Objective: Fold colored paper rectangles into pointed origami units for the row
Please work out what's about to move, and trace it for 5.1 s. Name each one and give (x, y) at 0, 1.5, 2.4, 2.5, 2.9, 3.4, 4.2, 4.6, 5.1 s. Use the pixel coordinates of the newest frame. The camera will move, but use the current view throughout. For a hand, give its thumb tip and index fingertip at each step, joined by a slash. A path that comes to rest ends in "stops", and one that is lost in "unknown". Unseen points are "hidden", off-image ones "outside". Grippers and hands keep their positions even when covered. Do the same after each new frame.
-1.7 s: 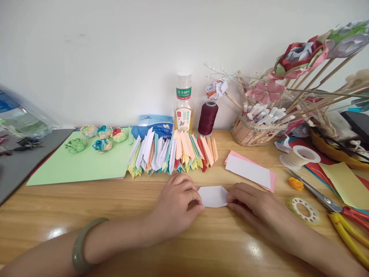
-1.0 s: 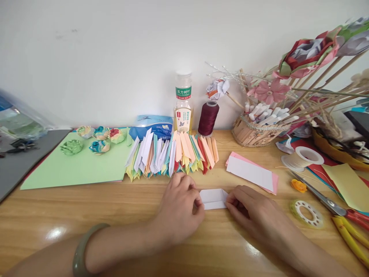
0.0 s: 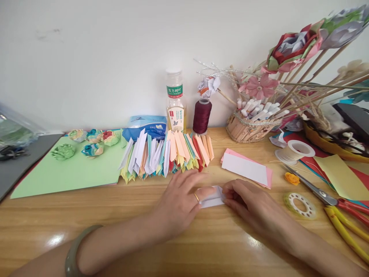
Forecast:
left hand: (197, 201)/(209, 199) (207, 217)/(214, 203) (204, 215)/(211, 205) (204, 215)/(212, 205) (198, 213)/(205, 208) (197, 210)/(197, 209) (208, 218)/(202, 211) (199, 204)/(196, 202) (202, 203)/(199, 204)
right hand: (228, 194)/(227, 198) (225, 191)/(227, 199) (219, 196)/(226, 194) (218, 197)/(226, 194) (228, 193)/(229, 195) (230, 203)/(222, 202) (223, 205)/(218, 202) (225, 208)/(218, 199) (229, 200)/(228, 207)

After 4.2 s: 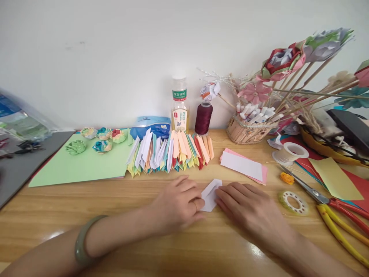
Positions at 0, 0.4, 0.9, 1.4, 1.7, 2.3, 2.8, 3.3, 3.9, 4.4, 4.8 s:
left hand: (207, 209)/(202, 204) (199, 197)/(196, 196) (202, 197)/(199, 198) (201, 192)/(200, 194) (202, 191)/(201, 193) (198, 191)/(199, 192) (203, 200)/(209, 193) (199, 207)/(207, 194) (198, 204)/(202, 197) (202, 196)/(198, 199) (205, 189)/(205, 192)
right hand: (221, 199)/(217, 197) (223, 202)/(217, 193) (227, 194)/(226, 201) (225, 191)/(224, 197) (223, 189)/(223, 195) (223, 189)/(227, 194) (231, 201)/(215, 191) (236, 211)/(218, 193) (252, 208)/(224, 196) (225, 199)/(217, 199) (222, 191)/(218, 197)

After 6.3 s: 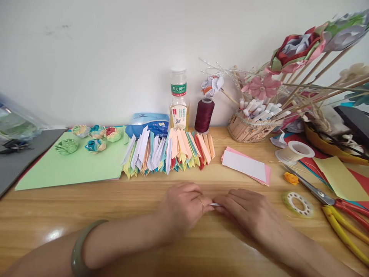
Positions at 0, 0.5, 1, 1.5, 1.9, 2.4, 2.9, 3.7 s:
white folded paper unit: (213, 205) (217, 208) (222, 212) (227, 207) (211, 174) (168, 140) stops
white paper rectangle: (244, 165) (244, 165) (244, 165) (244, 165) (244, 165) (245, 165) (241, 169) (220, 204)
left hand: (216, 206)/(210, 205) (223, 220)/(209, 222) (214, 206)/(217, 218) (215, 203)/(207, 223) (187, 175)/(193, 183) (169, 150)/(164, 151) (200, 191)/(212, 185) (199, 207)/(202, 213)
right hand: (221, 210)/(216, 211) (218, 218)/(226, 231) (241, 213)/(230, 221) (251, 208)/(245, 219) (270, 179)/(256, 174) (251, 172)/(246, 163) (259, 181)/(244, 174) (237, 198)/(240, 208)

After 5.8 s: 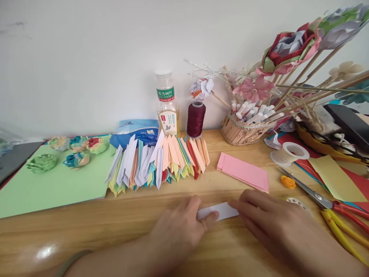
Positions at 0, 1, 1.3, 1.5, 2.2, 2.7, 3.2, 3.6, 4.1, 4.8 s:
white paper rectangle: (218, 212) (207, 202) (208, 200) (207, 203) (208, 202) (207, 203) (209, 201) (213, 197) (205, 204) (215, 200)
left hand: (203, 218)/(197, 213) (197, 230)/(206, 218) (190, 227)/(200, 209) (184, 235)/(192, 219) (189, 239)/(193, 221) (181, 236)/(194, 215) (174, 242)/(184, 254) (191, 234)/(208, 213) (202, 228)/(214, 205) (197, 219)/(210, 205)
right hand: (243, 206)/(235, 210) (237, 228)/(219, 203) (238, 233)/(218, 202) (239, 231)/(219, 201) (237, 233)/(212, 208) (258, 212)/(233, 195) (237, 197)/(229, 191) (226, 212)/(228, 221) (226, 235)/(207, 237) (229, 224)/(215, 224)

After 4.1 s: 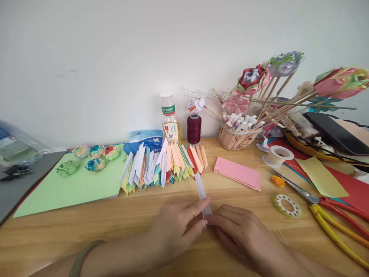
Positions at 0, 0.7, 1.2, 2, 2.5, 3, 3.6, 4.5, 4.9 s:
white paper rectangle: (203, 198) (211, 195) (211, 201) (209, 201) (208, 200) (209, 202) (210, 204) (215, 238) (222, 232)
left hand: (200, 218)/(210, 199) (196, 212)/(207, 200) (195, 203)/(205, 205) (191, 211)/(199, 201) (190, 210)/(197, 204) (188, 232)/(198, 219) (187, 231)/(197, 217) (200, 212)/(201, 203) (200, 209)/(199, 208)
right hand: (220, 222)/(204, 225) (222, 213)/(211, 214) (210, 217)/(204, 217) (206, 216)/(208, 223) (207, 211)/(209, 218) (208, 211)/(208, 218) (216, 221)/(202, 222) (213, 206)/(220, 213) (213, 201)/(214, 206)

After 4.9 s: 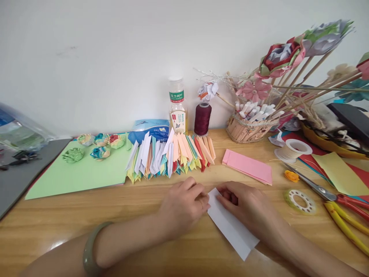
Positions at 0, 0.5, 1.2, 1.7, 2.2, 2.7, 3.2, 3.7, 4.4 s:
white paper rectangle: (231, 225) (229, 227) (229, 227) (230, 228) (231, 225) (226, 210) (224, 197) (221, 195) (221, 193)
left hand: (209, 201)/(206, 199) (210, 200)/(207, 199) (210, 198)/(207, 199) (211, 198)/(208, 199) (211, 199)/(210, 197) (209, 195)/(211, 190) (213, 213)/(212, 214) (214, 219)/(210, 222) (219, 219)/(218, 216)
right hand: (222, 194)/(222, 198) (223, 202)/(218, 204) (224, 205)/(219, 208) (225, 206)/(219, 208) (232, 203)/(224, 209) (240, 212)/(246, 225) (234, 212)/(234, 221) (230, 204)/(232, 212) (229, 204)/(231, 211)

